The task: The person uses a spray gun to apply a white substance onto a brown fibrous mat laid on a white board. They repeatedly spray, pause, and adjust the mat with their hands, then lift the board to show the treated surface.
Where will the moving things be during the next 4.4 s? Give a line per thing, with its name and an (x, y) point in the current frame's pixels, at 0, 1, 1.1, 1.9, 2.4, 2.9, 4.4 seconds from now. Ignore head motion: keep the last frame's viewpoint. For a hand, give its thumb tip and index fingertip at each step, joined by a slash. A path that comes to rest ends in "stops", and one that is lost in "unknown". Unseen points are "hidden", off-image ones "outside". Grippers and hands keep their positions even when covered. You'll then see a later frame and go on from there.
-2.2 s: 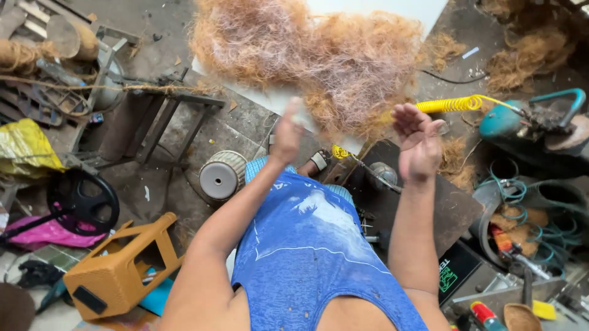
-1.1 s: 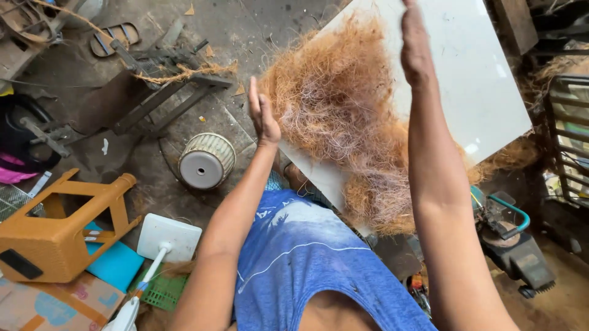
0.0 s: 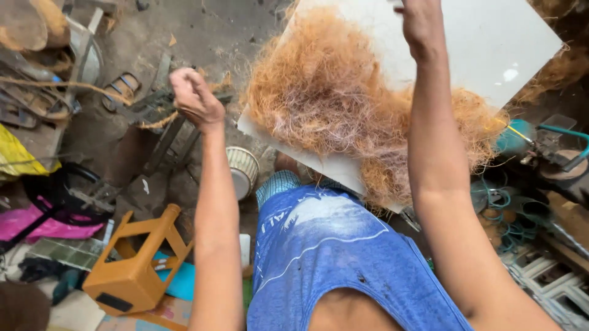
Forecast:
brown coconut fiber mat: (364, 115) (397, 118) (402, 124) (371, 129) (387, 116) (389, 124) (386, 131)
left hand: (204, 75)/(208, 68) (345, 13)/(339, 1) (334, 7)/outside (251, 81)/(249, 73) (274, 132)/(271, 137) (322, 70)/(308, 59) (372, 99)/(354, 92)
right hand: outside (424, 104)/(397, 111) (375, 154)/(361, 165) (427, 181)/(428, 183) (458, 172)/(471, 181) (329, 175)/(336, 173) (410, 188)/(403, 174)

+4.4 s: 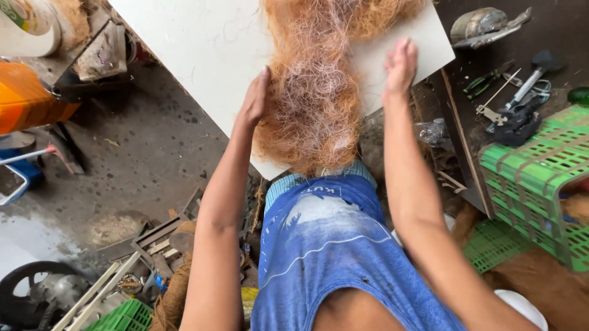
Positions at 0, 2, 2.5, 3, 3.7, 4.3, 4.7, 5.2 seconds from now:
brown coconut fiber mat: (313, 51) (281, 23) (282, 21) (282, 8) (297, 39) (302, 65) (309, 64) (316, 70)
left hand: (261, 66)/(268, 69) (225, 9)/outside outside outside (248, 34)/(239, 12) (270, 118)/(259, 102) (287, 120)/(274, 104) (279, 133)/(266, 117)
right hand: (402, 38)/(392, 33) (244, 38)/(242, 25) unknown

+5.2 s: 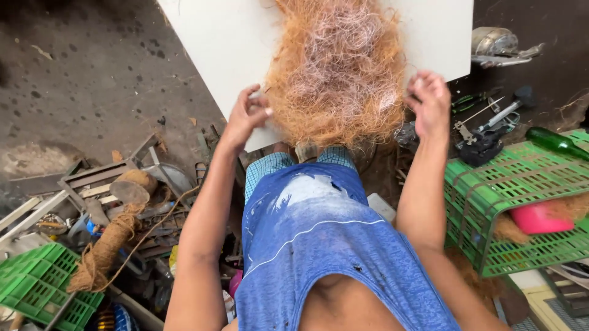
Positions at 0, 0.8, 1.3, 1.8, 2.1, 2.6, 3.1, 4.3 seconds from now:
brown coconut fiber mat: (333, 46) (332, 36) (334, 12) (338, 5) (336, 4) (334, 9) (335, 8) (328, 20)
left hand: (275, 107)/(261, 82) (290, 57)/(281, 50) (281, 21)/(281, 11) outside/(308, 22) outside/(310, 18) (296, 46)/(287, 30) (288, 31)/(282, 21) (264, 91)/(247, 65)
right hand: (412, 82)/(414, 74) (390, 33)/(397, 18) outside outside/(358, 2) outside/(367, 4) (381, 29)/(374, 15) (385, 18)/(382, 4) (402, 75)/(405, 54)

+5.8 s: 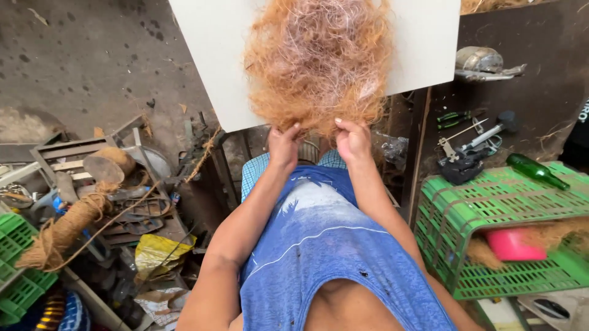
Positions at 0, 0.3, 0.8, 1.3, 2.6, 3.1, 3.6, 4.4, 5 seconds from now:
brown coconut fiber mat: (320, 41) (319, 43) (321, 29) (321, 21) outside outside outside outside outside
left hand: (302, 124)/(288, 115) (297, 131)/(284, 121) (301, 121)/(271, 110) (284, 125)/(256, 107) outside outside outside (239, 121)/(242, 122) (337, 116)/(327, 125)
right hand: (334, 125)/(343, 115) (349, 122)/(358, 109) (368, 113)/(377, 96) (390, 110)/(396, 93) outside outside outside outside outside

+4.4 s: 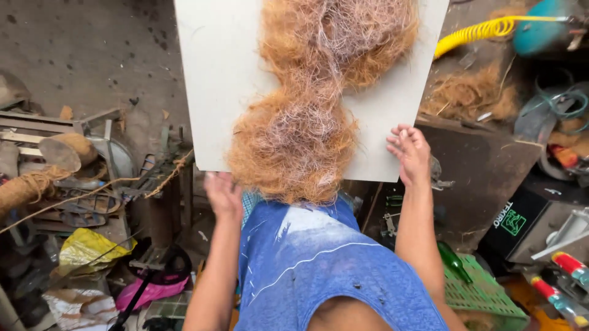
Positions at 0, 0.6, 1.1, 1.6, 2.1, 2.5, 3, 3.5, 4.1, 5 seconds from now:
brown coconut fiber mat: (318, 83) (315, 78) (374, 123) (317, 78) (317, 78) (317, 78) (331, 99) (342, 83) stops
left hand: (211, 174)/(213, 171) (297, 191)/(288, 194) (263, 241)/(258, 233) (173, 170)/(185, 162) (241, 155)/(213, 150) (186, 107)/(158, 104) (277, 192)/(255, 171) (245, 65)/(256, 57) (277, 14)/outside (330, 203)/(332, 194)
right hand: (403, 130)/(400, 123) (397, 27)/(393, 23) (508, 89)/(521, 83) outside (362, 140)/(363, 131) (410, 105)/(422, 103) (442, 54)/(467, 31) (461, 62)/(468, 47) (426, 210)/(407, 211) (426, 171)/(432, 166)

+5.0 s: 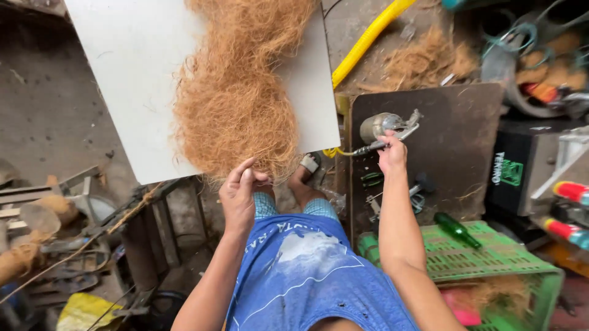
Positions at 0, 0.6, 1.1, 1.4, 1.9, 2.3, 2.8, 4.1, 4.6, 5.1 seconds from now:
metal spray gun with yellow hose: (387, 130) (441, 34) (364, 63) (368, 45) (362, 43) (349, 4) outside (337, 22) outside (320, 18)
left hand: (247, 171)/(251, 163) (190, 147)/(199, 142) (206, 192)/(200, 190) (218, 205)/(215, 203) (210, 199)/(211, 196) (209, 208)/(210, 202) (211, 216)/(213, 208) (206, 169)/(210, 160) stops
right hand: (381, 135)/(387, 130) (443, 44)/(453, 39) (362, 50)/(374, 51) (362, 37)/(370, 41) (358, 27)/(369, 39) outside/(361, 3) outside (316, 2)/(333, 9) outside outside

